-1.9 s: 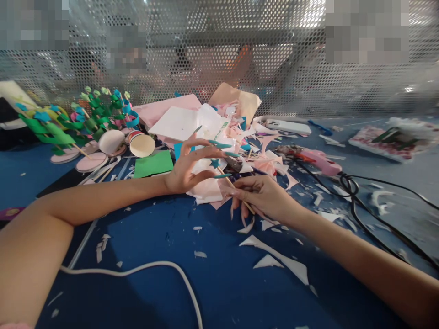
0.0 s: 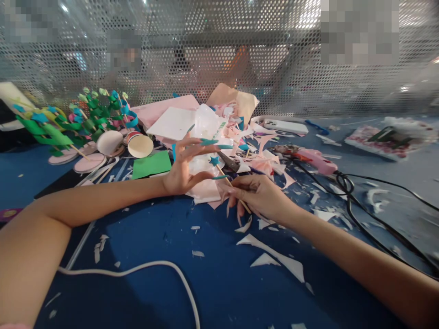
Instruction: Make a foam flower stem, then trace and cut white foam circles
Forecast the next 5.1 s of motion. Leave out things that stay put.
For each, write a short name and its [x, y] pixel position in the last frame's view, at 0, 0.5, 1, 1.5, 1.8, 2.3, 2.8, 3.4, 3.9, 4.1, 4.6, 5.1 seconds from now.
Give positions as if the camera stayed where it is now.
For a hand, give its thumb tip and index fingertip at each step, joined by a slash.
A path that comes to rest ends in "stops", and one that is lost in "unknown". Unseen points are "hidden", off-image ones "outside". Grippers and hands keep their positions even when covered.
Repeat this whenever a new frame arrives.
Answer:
wooden stick with blue foam star: [233, 187] [232, 190] [233, 190] [234, 190] [234, 190] [236, 182] [237, 179] [238, 179] [239, 179] [238, 179] [238, 180] [241, 176]
left hand: [214, 179]/[204, 149] [213, 172]/[218, 149] [214, 171]/[219, 151] [214, 170]/[219, 152] [214, 171]/[220, 149] [215, 177]/[208, 140] [216, 180]/[214, 145] [216, 179]/[220, 168] [213, 172]/[220, 159] [212, 167]/[217, 151] [204, 162]/[201, 127] [214, 170]/[210, 133]
right hand: [221, 190]/[226, 199] [220, 193]/[226, 202] [221, 191]/[227, 201] [222, 192]/[227, 201] [221, 193]/[228, 201] [228, 183]/[229, 192] [227, 182]/[228, 187] [228, 179]/[228, 188] [231, 178]/[230, 186] [230, 180]/[231, 187] [229, 181]/[234, 189] [228, 184]/[232, 189]

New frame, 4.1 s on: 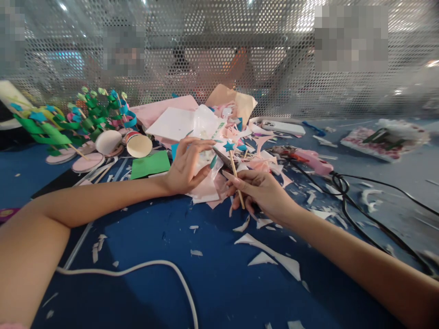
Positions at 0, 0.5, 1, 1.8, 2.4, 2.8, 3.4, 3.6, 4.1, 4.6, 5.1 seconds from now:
wooden stick with blue foam star: [237, 179] [236, 180] [239, 176] [233, 184] [229, 183] [229, 183] [233, 181] [236, 182] [234, 175] [228, 180] [227, 180]
left hand: [211, 167]/[215, 151] [203, 162]/[200, 127] [213, 170]/[209, 133] [215, 170]/[219, 143] [212, 168]/[216, 153] [212, 168]/[216, 153] [218, 176]/[218, 148] [218, 176]/[217, 147] [218, 175]/[223, 168] [223, 172]/[228, 168] [211, 169]/[225, 161]
right hand: [229, 180]/[229, 187] [228, 181]/[232, 189] [226, 183]/[230, 189] [224, 187]/[220, 202] [222, 186]/[222, 203] [221, 187]/[227, 205] [221, 189]/[218, 195] [220, 191]/[222, 193] [224, 185]/[228, 198] [216, 185]/[219, 204] [216, 185]/[218, 201]

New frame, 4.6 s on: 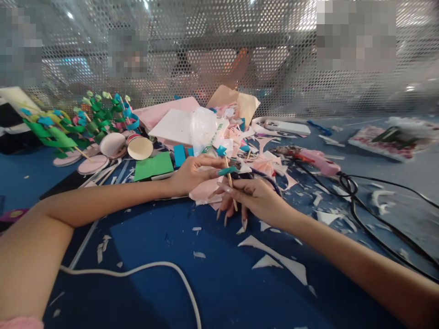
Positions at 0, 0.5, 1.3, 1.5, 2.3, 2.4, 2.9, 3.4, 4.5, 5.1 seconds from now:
left hand: [225, 174]/[231, 169] [214, 171]/[228, 162] [214, 159]/[224, 158] [212, 156]/[220, 156] [207, 150]/[208, 156] [205, 151]/[205, 159] [213, 166]/[218, 144] [215, 168]/[219, 140] [214, 165]/[222, 149] [216, 171]/[212, 131]
right hand: [219, 186]/[222, 206] [219, 186]/[221, 203] [227, 184]/[219, 193] [228, 183]/[221, 192] [228, 181]/[222, 192] [228, 180]/[222, 192] [224, 186]/[220, 197] [221, 190]/[222, 203] [221, 191]/[224, 203] [227, 184]/[215, 191]

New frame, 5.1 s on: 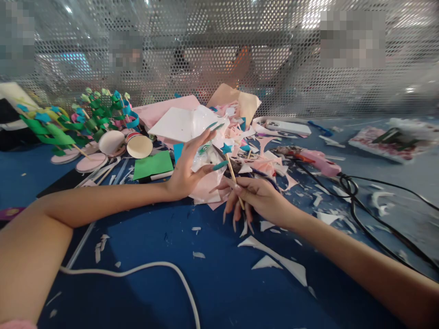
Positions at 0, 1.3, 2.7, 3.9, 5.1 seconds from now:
left hand: [216, 171]/[213, 130] [215, 169]/[229, 148] [217, 171]/[218, 134] [224, 178]/[224, 178] [217, 170]/[218, 134]

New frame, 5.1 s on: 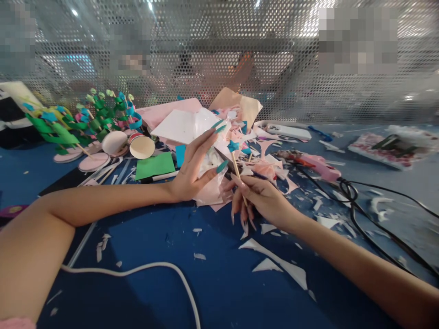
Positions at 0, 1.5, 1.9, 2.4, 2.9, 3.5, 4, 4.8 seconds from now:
left hand: [219, 172]/[222, 137] [217, 177]/[238, 159] [216, 176]/[238, 158] [216, 174]/[236, 158] [211, 163]/[218, 147] [206, 169]/[214, 141] [226, 185]/[212, 128] [217, 174]/[234, 147]

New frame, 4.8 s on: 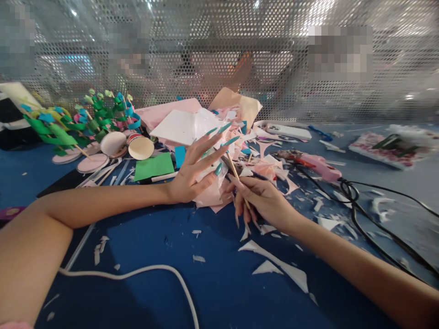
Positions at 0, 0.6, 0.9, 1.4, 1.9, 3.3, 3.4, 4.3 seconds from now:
left hand: [216, 175]/[233, 148] [214, 174]/[225, 142] [214, 170]/[215, 143] [217, 169]/[219, 150] stops
right hand: [231, 182]/[226, 193] [230, 182]/[225, 193] [227, 189]/[229, 195] [225, 190]/[226, 197] stops

